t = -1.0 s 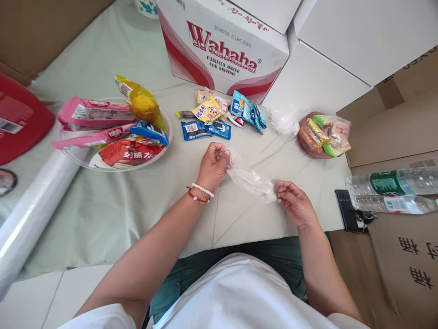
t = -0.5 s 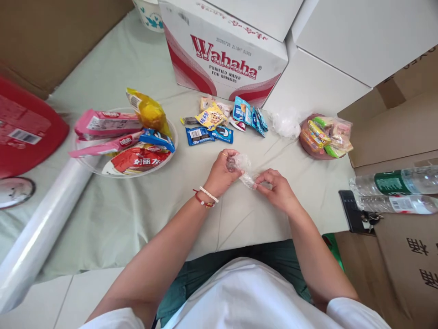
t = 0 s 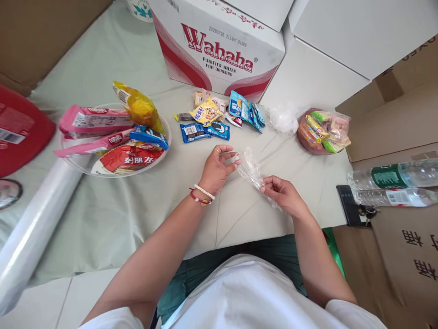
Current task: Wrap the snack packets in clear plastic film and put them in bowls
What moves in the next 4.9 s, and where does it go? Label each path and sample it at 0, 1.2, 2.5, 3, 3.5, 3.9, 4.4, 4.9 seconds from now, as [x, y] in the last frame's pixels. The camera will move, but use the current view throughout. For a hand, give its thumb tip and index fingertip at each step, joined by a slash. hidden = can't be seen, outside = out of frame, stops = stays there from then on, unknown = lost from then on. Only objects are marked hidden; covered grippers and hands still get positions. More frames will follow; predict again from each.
clear plastic film sheet: [253, 174] [259, 178] [245, 199] [245, 195] [243, 195] [244, 190] [250, 195] [249, 195]
left hand: [242, 166]/[232, 152] [226, 156]/[226, 154] [226, 186]/[223, 184] [228, 183]/[220, 164] [230, 184]/[223, 163] unknown
right hand: [261, 188]/[262, 186] [289, 175]/[291, 180] [267, 189]/[266, 181] [287, 181]/[284, 183] [256, 159]/[260, 155] [272, 146]/[276, 145] [274, 216]/[271, 196] [262, 151]/[255, 148]

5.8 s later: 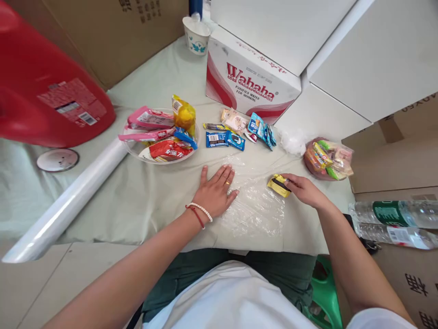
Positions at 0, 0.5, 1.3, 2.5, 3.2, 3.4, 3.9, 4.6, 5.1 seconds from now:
yellow snack packet with black stripe: [279, 186] [251, 147] stops
bunch of light blue snack packets: [261, 131] [261, 129] [260, 113] [269, 139] stops
white and dark red snack packet: [250, 135] [250, 135] hidden [265, 103] [252, 196] [271, 195] [281, 175] stops
pale pink snack packet: [235, 121] [235, 121] [235, 121] [235, 121] [235, 121] [235, 121] [235, 121] [247, 122] [257, 124]
right hand: [281, 182]/[278, 176] [268, 133]/[268, 129] [250, 126]/[250, 126] [270, 111]/[267, 106] [255, 203]/[250, 185] [271, 201]/[269, 184] [251, 137]/[252, 123] [247, 127]/[244, 122] [234, 118]/[233, 115]

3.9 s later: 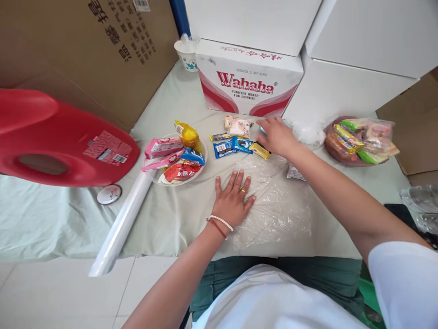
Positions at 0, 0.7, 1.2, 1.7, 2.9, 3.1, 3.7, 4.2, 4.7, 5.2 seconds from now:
bunch of light blue snack packets: [277, 135] [277, 135] [277, 135] [277, 135] [280, 125] [286, 125] [268, 131] stops
pale pink snack packet: [240, 126] [251, 122] [261, 123] [272, 123] [274, 117] [278, 110] [247, 122] stops
yellow and black snack stick: hidden [268, 192] [268, 192] [268, 192] [268, 192] [268, 192] [268, 192] [263, 193] [279, 198] [280, 198]
yellow and black snack stick: [220, 137] [220, 137] [220, 137] [216, 137] [271, 200] [271, 200] [271, 200] [267, 201] [274, 205] [281, 206]
right hand: [257, 138]/[256, 123] [252, 128]/[248, 124] [236, 123]/[236, 120] [223, 130]/[222, 131] [278, 129]/[278, 114] [283, 120]/[283, 109] [273, 143]/[269, 143] [269, 205]/[261, 188] [282, 206]/[281, 190] [284, 207]/[282, 203]

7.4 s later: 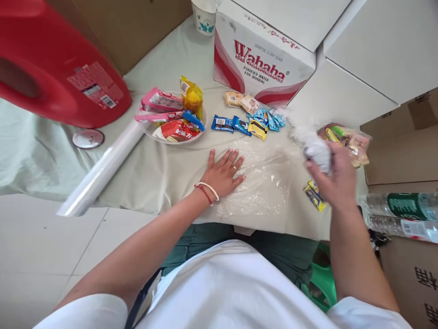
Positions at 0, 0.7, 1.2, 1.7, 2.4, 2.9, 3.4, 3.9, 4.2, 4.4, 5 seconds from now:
clear plastic film sheet: [258, 181] [258, 181] [258, 181] [258, 181] [258, 181] [258, 181] [258, 181] [258, 181] [257, 181] [256, 173] [251, 174]
white and dark red snack packet: [318, 154] [250, 177] [256, 177] [256, 177] [256, 177] [248, 178] [248, 179] [257, 180] stops
yellow and black snack stick: [313, 198] [313, 198] [313, 198] [310, 197] [254, 160] [251, 166] [257, 167] [263, 168] stops
right hand: [306, 165]/[322, 137] [252, 183]/[249, 166] [278, 182]/[275, 168] [309, 200]/[308, 194] [256, 158]/[250, 157] [243, 179]/[248, 166] [246, 178]/[246, 166] [276, 218]/[270, 209] [289, 194]/[280, 192] [284, 177]/[278, 178] [275, 177]/[274, 181]

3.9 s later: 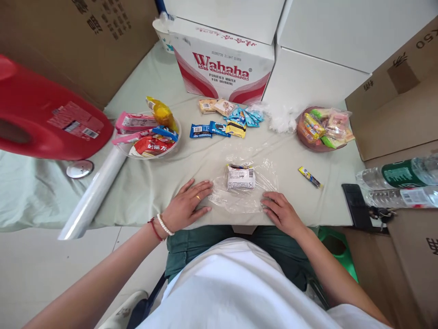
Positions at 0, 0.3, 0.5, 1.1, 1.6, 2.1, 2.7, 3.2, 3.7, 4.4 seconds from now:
clear plastic film sheet: [242, 183] [239, 179] [238, 171] [235, 172] [239, 170] [236, 171] [240, 174] [235, 170] [240, 177] [248, 177]
left hand: [210, 210]/[215, 193] [206, 188]/[208, 188] [209, 177]/[208, 176] [212, 178]/[205, 173] [191, 175]/[191, 171] [234, 188]/[238, 176] [238, 179]/[243, 168] [238, 179]/[238, 179] [211, 163]/[208, 152] [238, 174]/[239, 171]
right hand: [266, 211]/[259, 203] [270, 185]/[262, 185] [264, 170]/[261, 172] [259, 172]/[261, 176] [265, 159]/[264, 162] unknown

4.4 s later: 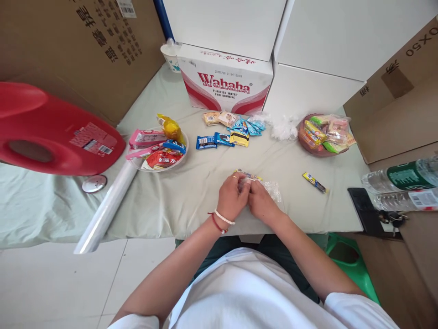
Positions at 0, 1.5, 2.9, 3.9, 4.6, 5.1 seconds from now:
clear plastic film sheet: [253, 185] [240, 179] [331, 113] [326, 118] stops
white and dark red snack packet: [246, 186] [238, 181] [330, 114] [326, 119] stops
yellow and black snack stick: [249, 175] [242, 172] [325, 111] hidden hidden hidden
clear plastic film sheet: [261, 119] [261, 119] [261, 119] [262, 116] [263, 155] [261, 175]
left hand: [243, 182]/[244, 179] [215, 213]/[222, 206] [197, 206]/[193, 197] [206, 209]/[210, 203] [253, 179]/[242, 172] [250, 177]/[248, 181]
right hand: [244, 195]/[235, 195] [224, 187]/[237, 177] [332, 102]/[333, 96] [265, 113]/[265, 111] [266, 152]/[272, 152] [282, 176]/[284, 179]

